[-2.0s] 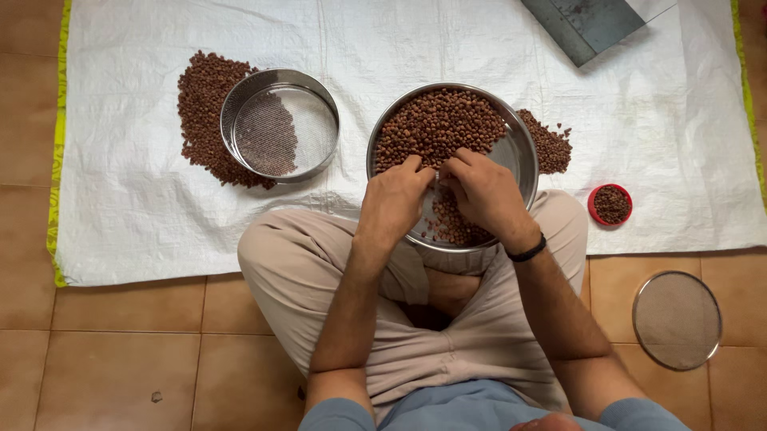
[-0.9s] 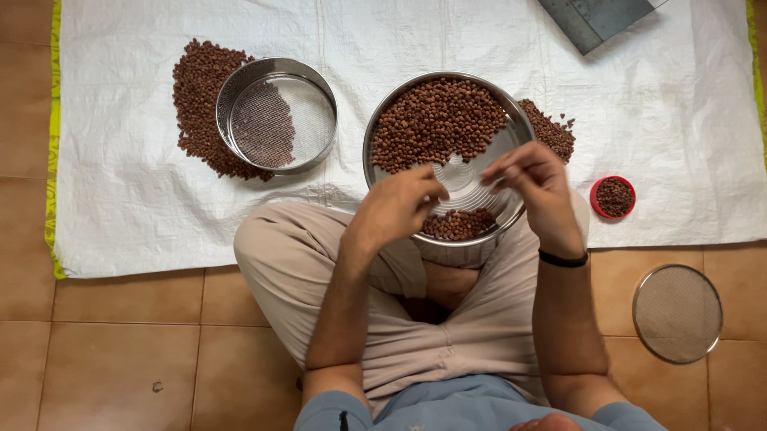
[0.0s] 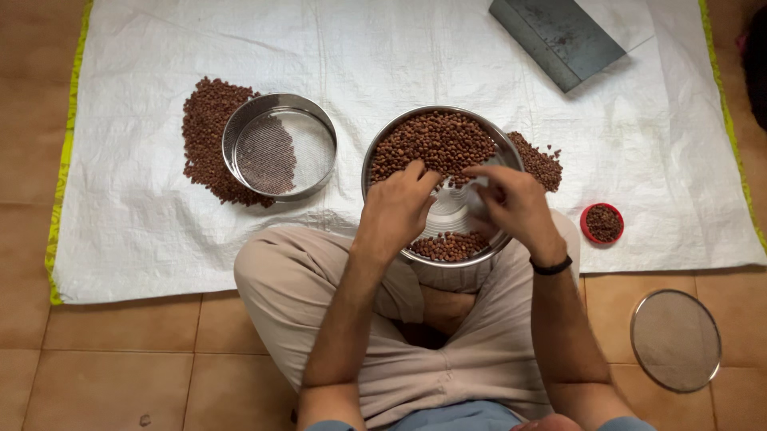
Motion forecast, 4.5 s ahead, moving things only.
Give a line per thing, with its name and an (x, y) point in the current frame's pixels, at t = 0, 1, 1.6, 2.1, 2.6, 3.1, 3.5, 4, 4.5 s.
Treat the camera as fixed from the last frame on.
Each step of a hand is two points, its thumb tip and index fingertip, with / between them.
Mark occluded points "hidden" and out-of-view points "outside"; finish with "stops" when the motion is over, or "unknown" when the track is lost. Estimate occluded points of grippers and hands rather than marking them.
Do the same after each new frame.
bunch of brown chickpeas: (453, 181) (460, 177) (466, 171) (469, 176) (466, 172) stops
left hand: (434, 198)/(433, 182) (440, 180)/(447, 176) (449, 183)/(456, 179) (439, 184)/(447, 178) (440, 184)/(450, 177) (443, 185)/(455, 177) (460, 155)/(457, 129) (453, 158)/(454, 153) (444, 176)/(452, 168)
right hand: (475, 189)/(467, 170) (458, 187)/(460, 177) (466, 197)/(468, 180) (510, 168)/(507, 168) (477, 187)/(472, 178) (472, 175)/(473, 168) (504, 169)/(498, 164) (470, 186)/(471, 180) (478, 172)/(465, 151)

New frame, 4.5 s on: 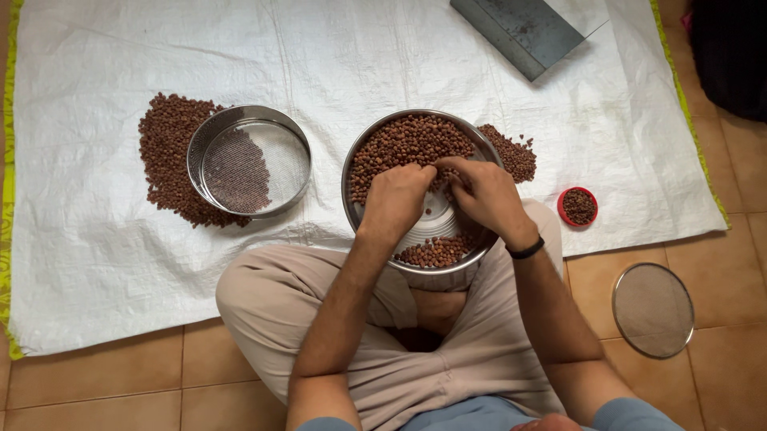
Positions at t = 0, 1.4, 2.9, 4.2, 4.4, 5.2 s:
bunch of brown chickpeas: (439, 181) (435, 188) (438, 193) (438, 202) stops
left hand: (420, 185)/(427, 176) (428, 190)/(421, 186) (418, 194)/(429, 180) (440, 181)/(444, 173) (375, 138)/(388, 143) (430, 190)/(425, 184)
right hand: (454, 180)/(439, 160) (441, 174)/(443, 167) (469, 173)/(463, 168) (454, 198)/(449, 185) (453, 197)/(449, 188) (443, 184)/(441, 178)

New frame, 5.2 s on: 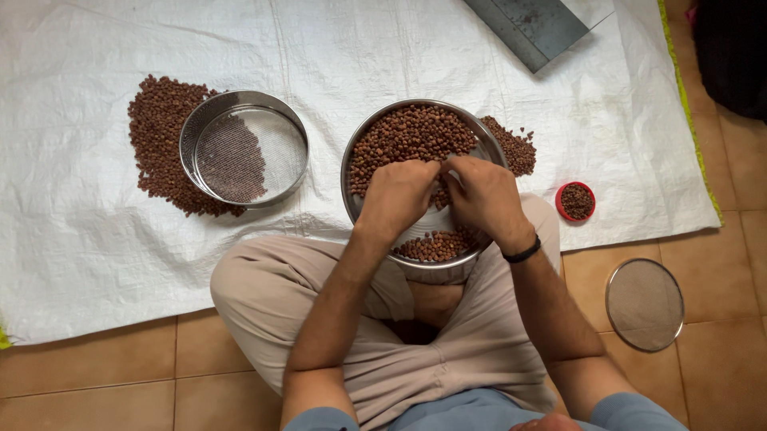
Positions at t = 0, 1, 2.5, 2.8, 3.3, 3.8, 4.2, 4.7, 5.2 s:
bunch of brown chickpeas: (440, 195) (443, 194) (453, 191) (452, 190) (445, 195) (440, 193) (447, 199) (441, 203) (452, 212)
left hand: (435, 182)/(431, 176) (430, 177)/(425, 179) (431, 197)/(436, 195) (428, 199)/(439, 193) (429, 158)/(467, 196) (424, 146)/(445, 202) (444, 162)/(452, 191) (419, 197)/(427, 190) (439, 209)/(442, 207)
right hand: (450, 176)/(447, 169) (457, 201)/(448, 195) (486, 187)/(486, 179) (487, 185)/(483, 177) (457, 164)/(450, 151) (468, 178)/(435, 164) (483, 155)/(472, 146) (482, 189)/(460, 167) (481, 196)/(450, 166)

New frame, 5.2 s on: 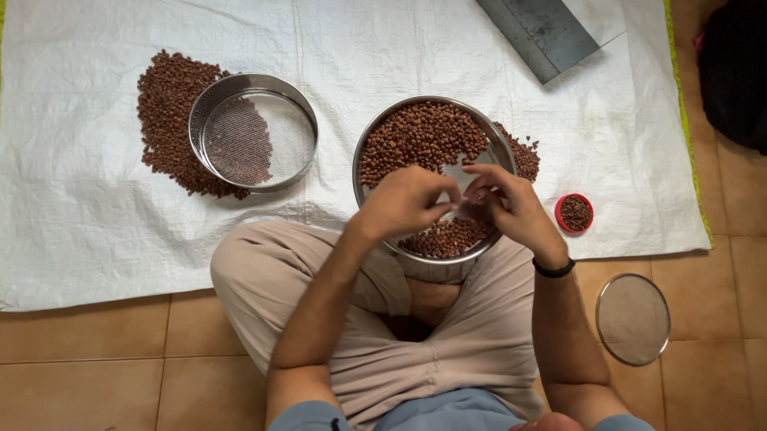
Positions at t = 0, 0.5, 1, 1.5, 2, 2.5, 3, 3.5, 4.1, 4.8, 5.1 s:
bunch of brown chickpeas: (464, 213) (446, 226) (450, 232) (445, 231) (456, 233) (451, 228) (435, 231) (437, 228) (429, 193) (414, 185) (429, 196)
left hand: (451, 209)/(454, 208) (375, 133)/(385, 116) (373, 149)/(381, 128) (407, 152)/(423, 143) (465, 170)/(468, 219) (364, 119)/(379, 151) (401, 126)/(413, 165) (331, 106)/(364, 141) (415, 138)/(412, 163) (404, 175)/(402, 171) (400, 181)/(405, 180)
right hand: (492, 200)/(466, 168) (459, 209)/(433, 186) (477, 217)/(464, 193) (467, 223)/(453, 203) (480, 196)/(480, 180) (473, 207)/(453, 187) (434, 216)/(420, 197) (432, 206)/(421, 197) (462, 190)/(448, 175) (426, 202)/(427, 194) (439, 177)/(432, 171)

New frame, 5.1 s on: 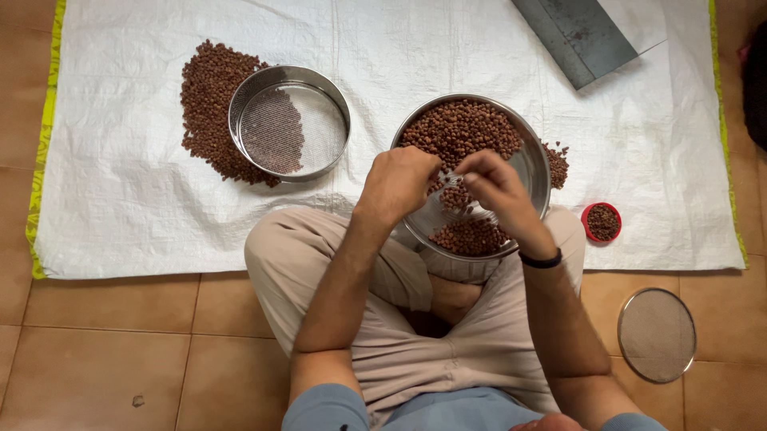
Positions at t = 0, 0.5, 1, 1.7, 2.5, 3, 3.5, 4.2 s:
left hand: (424, 180)/(429, 179) (427, 180)/(430, 177) (412, 118)/(423, 150) (413, 169)/(420, 165) (447, 166)/(443, 163) (457, 149)/(446, 165) (446, 182)/(450, 175) (468, 177)/(462, 173)
right hand: (464, 177)/(457, 171) (449, 188)/(443, 176) (479, 162)/(471, 167) (458, 197)/(451, 189) (464, 196)/(461, 190) (466, 194)/(470, 189) (504, 177)/(496, 181) (479, 189)/(481, 184)

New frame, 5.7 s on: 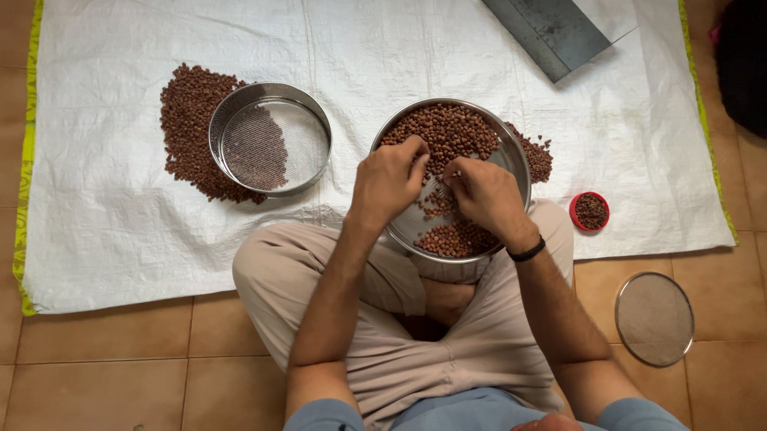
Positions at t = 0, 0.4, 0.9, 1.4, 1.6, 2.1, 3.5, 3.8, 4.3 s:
bunch of brown chickpeas: (437, 201) (441, 198) (442, 197) (441, 198) (444, 200) (443, 201) (449, 214) (451, 219) (452, 220)
left hand: (423, 155)/(422, 155) (419, 162)/(422, 159) (418, 174)/(422, 171) (415, 177)/(414, 179) (428, 188)/(429, 188) (424, 183)/(430, 184) (436, 191)/(440, 188) (434, 191)/(442, 188) (435, 197)/(443, 190)
right hand: (451, 180)/(450, 176) (509, 156)/(496, 158) (472, 185)/(454, 174) (484, 184)/(470, 174) (471, 187)/(463, 177) (472, 193)/(468, 185) (459, 202)/(452, 195) (473, 192)/(471, 186) (468, 212)/(464, 202)

